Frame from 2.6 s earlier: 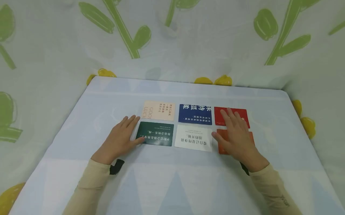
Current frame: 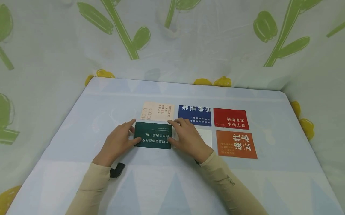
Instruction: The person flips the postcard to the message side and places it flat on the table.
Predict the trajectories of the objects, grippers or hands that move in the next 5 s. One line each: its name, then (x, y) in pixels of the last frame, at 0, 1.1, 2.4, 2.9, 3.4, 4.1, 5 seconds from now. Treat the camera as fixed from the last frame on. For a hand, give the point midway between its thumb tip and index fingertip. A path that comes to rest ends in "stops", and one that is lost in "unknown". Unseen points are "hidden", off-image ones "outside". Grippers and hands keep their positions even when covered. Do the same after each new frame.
dark green postcard with white back: (153, 136) (152, 135) (155, 131) (154, 130) (155, 131) (156, 129) (154, 133)
right hand: (167, 132) (167, 139) (171, 134) (172, 132) (172, 132) (171, 134) (168, 138)

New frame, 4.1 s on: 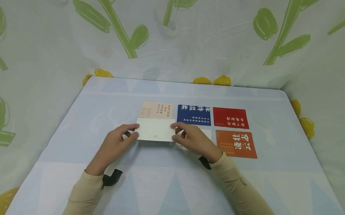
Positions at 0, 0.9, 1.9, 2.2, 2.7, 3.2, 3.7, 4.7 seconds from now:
left hand: (137, 131) (136, 136) (136, 136) (136, 135) (136, 136) (138, 134) (150, 135) (177, 135)
right hand: (170, 134) (167, 138) (166, 138) (166, 139) (167, 139) (172, 135) (190, 133) (211, 141)

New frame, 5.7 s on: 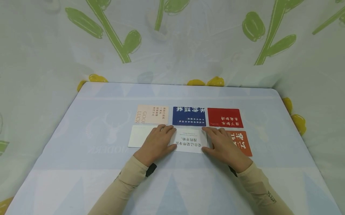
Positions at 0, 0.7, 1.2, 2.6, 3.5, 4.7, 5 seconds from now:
white postcard with dark lettering: (189, 140) (189, 140) (189, 140) (191, 142) (191, 142) (193, 134) (194, 135)
right hand: (202, 140) (202, 140) (201, 139) (208, 142) (207, 143) (212, 136) (213, 135)

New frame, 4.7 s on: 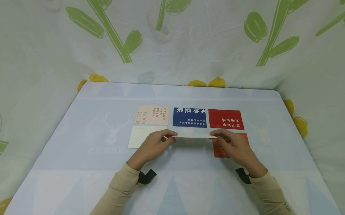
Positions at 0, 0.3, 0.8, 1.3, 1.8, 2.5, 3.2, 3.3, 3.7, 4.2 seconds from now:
left hand: (175, 138) (174, 137) (175, 137) (175, 138) (176, 140) (175, 141) (175, 141) (175, 141) (175, 143) (174, 145)
right hand: (213, 137) (214, 137) (211, 140) (208, 142) (206, 145) (206, 146) (207, 145) (207, 146) (207, 147) (206, 151)

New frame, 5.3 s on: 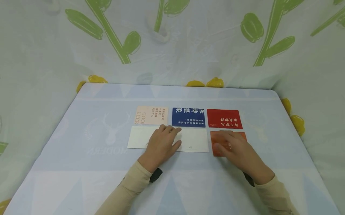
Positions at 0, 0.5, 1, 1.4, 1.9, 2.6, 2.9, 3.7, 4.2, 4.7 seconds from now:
left hand: (179, 136) (199, 132) (216, 141) (218, 142) (217, 142) (218, 141) (217, 139) (213, 143) stops
right hand: (214, 142) (236, 137) (249, 140) (251, 139) (243, 139) (244, 140) (246, 141) (249, 144) stops

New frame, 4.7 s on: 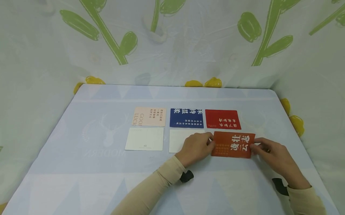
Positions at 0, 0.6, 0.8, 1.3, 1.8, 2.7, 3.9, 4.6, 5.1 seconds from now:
orange postcard with white back: (233, 145) (233, 144) (233, 144) (235, 141) (235, 138) (234, 140) (230, 140) (228, 143) (228, 143)

